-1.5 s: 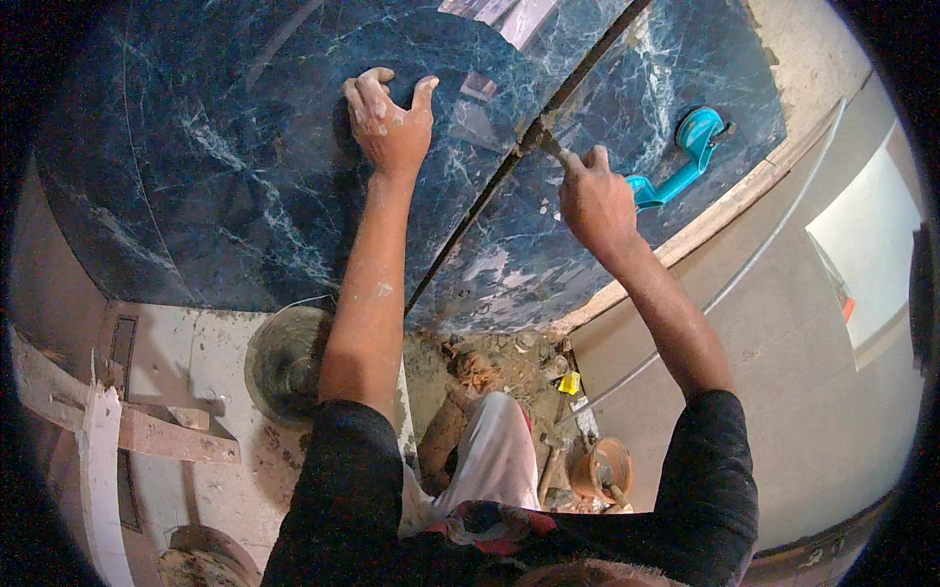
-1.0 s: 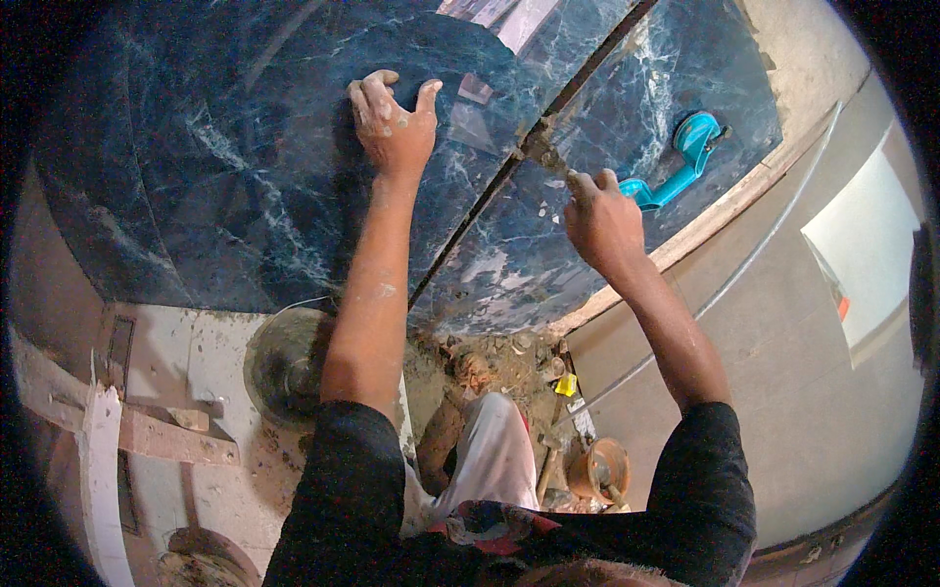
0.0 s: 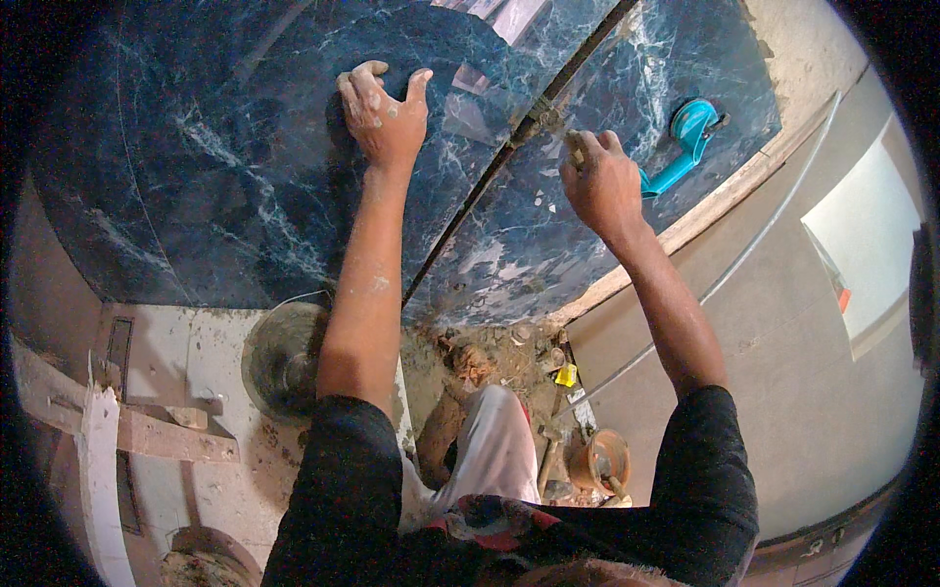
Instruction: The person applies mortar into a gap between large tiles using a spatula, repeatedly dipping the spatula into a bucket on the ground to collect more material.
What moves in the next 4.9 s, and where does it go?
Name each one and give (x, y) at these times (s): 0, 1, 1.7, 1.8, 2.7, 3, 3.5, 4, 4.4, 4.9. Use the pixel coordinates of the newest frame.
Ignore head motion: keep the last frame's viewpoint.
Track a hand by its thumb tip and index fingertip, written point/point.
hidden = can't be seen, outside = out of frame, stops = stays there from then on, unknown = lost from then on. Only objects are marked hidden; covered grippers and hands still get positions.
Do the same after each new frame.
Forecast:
metal spatula with pale handle: (564, 135) (541, 149) (562, 123) (562, 131) (566, 122) (554, 128) (569, 109) (532, 157) (524, 179) (565, 153)
right hand: (571, 160)/(574, 139) (552, 182)/(549, 157) (577, 156)/(573, 131) (572, 161)/(570, 138) (578, 150)/(576, 125) (571, 156)/(568, 134) (583, 138)/(580, 116) (544, 184)/(546, 163) (540, 211)/(539, 188) (560, 182)/(575, 164)

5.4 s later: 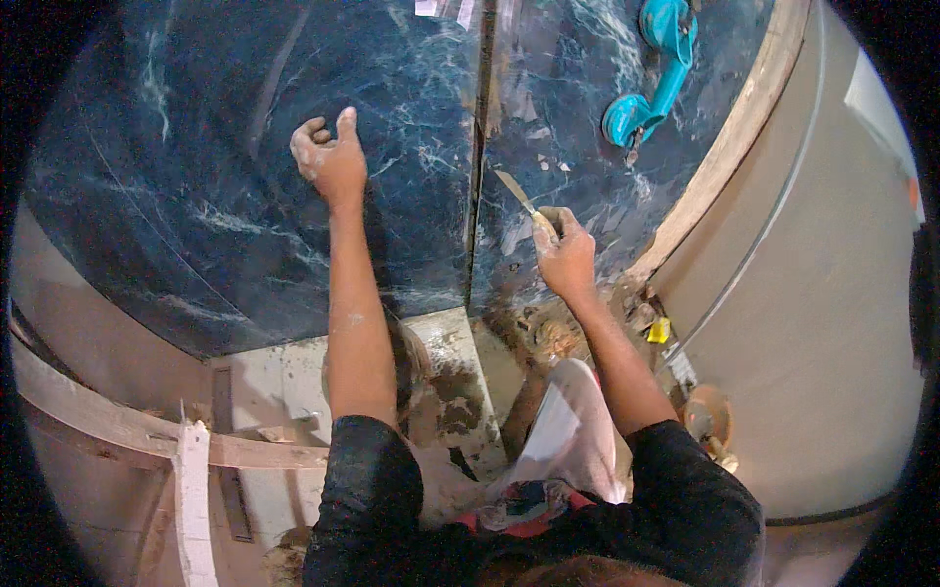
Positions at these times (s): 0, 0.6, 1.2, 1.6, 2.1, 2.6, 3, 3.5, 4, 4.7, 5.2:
metal spatula with pale handle: (529, 207) (504, 289) (449, 338) (420, 370) (404, 364) (402, 389) (413, 374) (440, 350) (525, 205) (526, 150) (525, 159)
mortar bucket with wire handle: (402, 374) (402, 374) (387, 368) (401, 368) (405, 368) (407, 369) (404, 372) (400, 367) (393, 363) (383, 364) (381, 365)
left hand: (351, 113)/(320, 123) (317, 279)/(296, 283) (332, 370)/(326, 370) (348, 368)/(340, 366) (355, 370)/(348, 366) (362, 365)/(354, 360) (364, 365)/(357, 358) (345, 368)/(341, 364) (335, 359)/(335, 358) (332, 363)/(330, 363) (331, 364)/(327, 364)
right hand: (537, 226)/(544, 214) (519, 307)/(515, 303) (460, 339)/(462, 337) (424, 371)/(435, 360) (403, 372)/(410, 362) (402, 396)/(407, 386) (413, 387)/(412, 378) (456, 345)/(450, 346) (547, 231)/(541, 219) (553, 154)/(545, 159) (546, 169)/(548, 169)

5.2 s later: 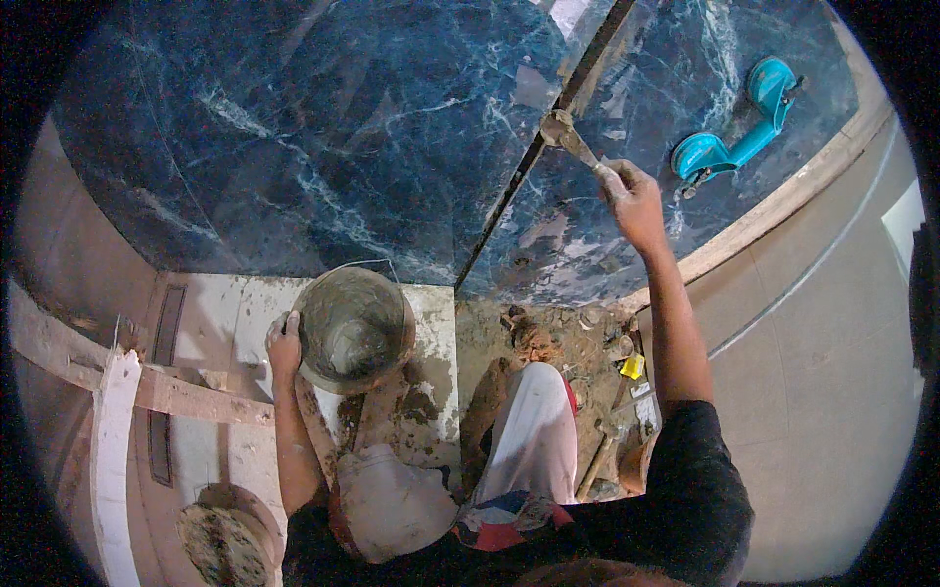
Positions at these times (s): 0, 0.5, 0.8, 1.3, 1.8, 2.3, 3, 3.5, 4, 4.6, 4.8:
metal spatula with pale handle: (583, 153) (570, 145) (574, 142) (578, 132) (598, 168) (599, 151) (572, 151) (579, 157) (575, 162) (568, 140) (573, 137)
mortar bucket with wire handle: (352, 330) (349, 331) (333, 327) stops
left hand: (293, 314)/(289, 313) (289, 311)/(279, 308) (300, 286)/(287, 279) (340, 170)/(319, 158) outside outside stops
right hand: (603, 171)/(602, 172) (578, 163)/(591, 157) (582, 159)/(597, 155) (589, 140)/(609, 138) (618, 183)/(629, 173) (617, 167)/(627, 155) (581, 164)/(593, 158) (588, 173)/(604, 171) (580, 176)/(593, 169) (576, 158)/(590, 153) (580, 154)/(594, 152)

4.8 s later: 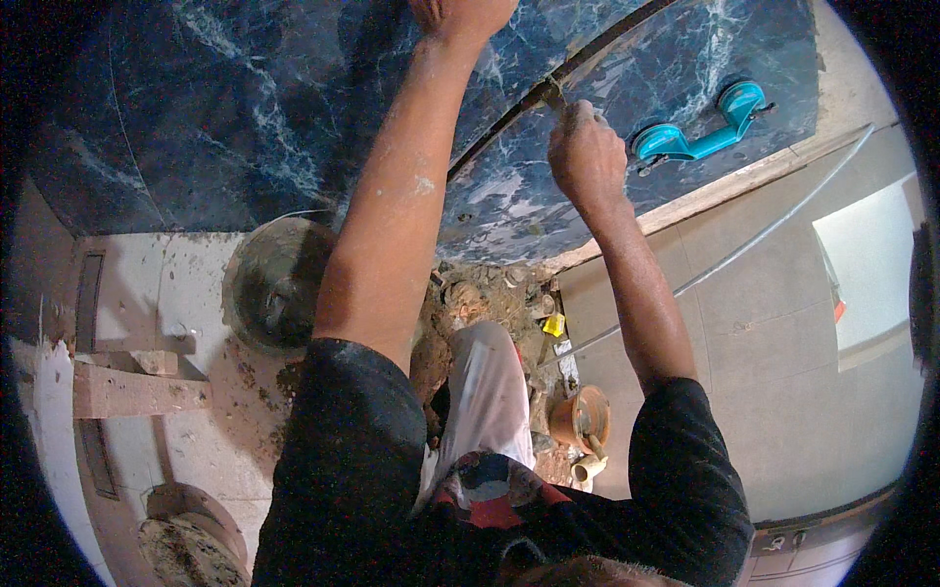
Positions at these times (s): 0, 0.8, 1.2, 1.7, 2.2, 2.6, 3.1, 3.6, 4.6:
metal spatula with pale handle: (560, 106) (581, 105) (564, 103) (537, 127) (572, 128) (542, 160) (458, 240) (362, 297) (382, 308)
left hand: outside outside outside outside outside outside (331, 86)/(293, 61) (220, 301)/(220, 305) (218, 297)/(226, 301)
right hand: (564, 123)/(577, 123) (584, 127)/(599, 122) (564, 120)/(578, 119) (536, 151)/(551, 144) (574, 147)/(586, 142) (547, 175)/(556, 172) (461, 267)/(469, 255) (372, 320)/(376, 305) (395, 333)/(391, 308)

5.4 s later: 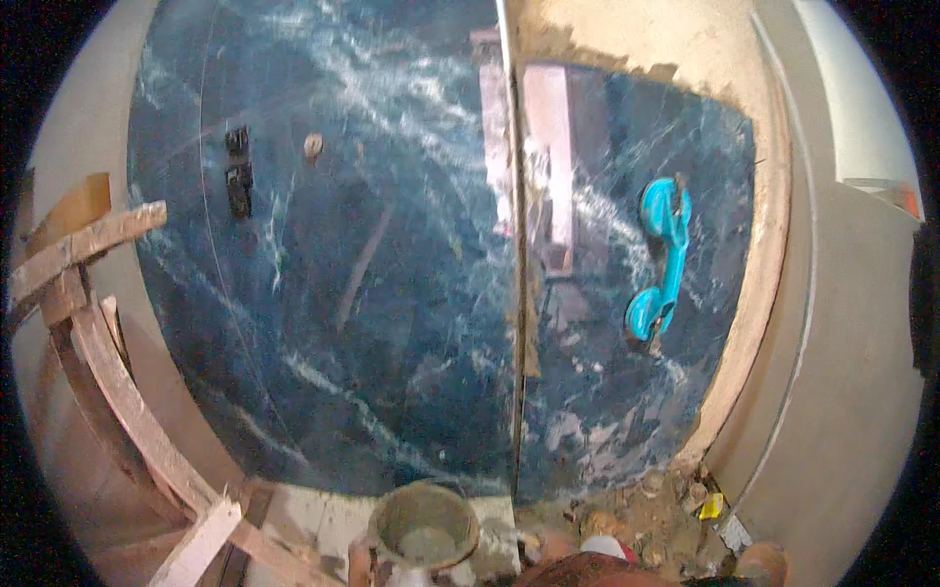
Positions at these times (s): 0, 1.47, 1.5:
metal spatula with pale handle: (507, 537) (461, 535) (461, 535)
mortar bucket with wire handle: (425, 528) (445, 526) (446, 527)
left hand: (371, 536)/(379, 537) (400, 532)/(395, 518) (401, 532)/(397, 519)
right hand: (524, 546)/(530, 530) (466, 538)/(472, 533) (464, 539)/(471, 534)

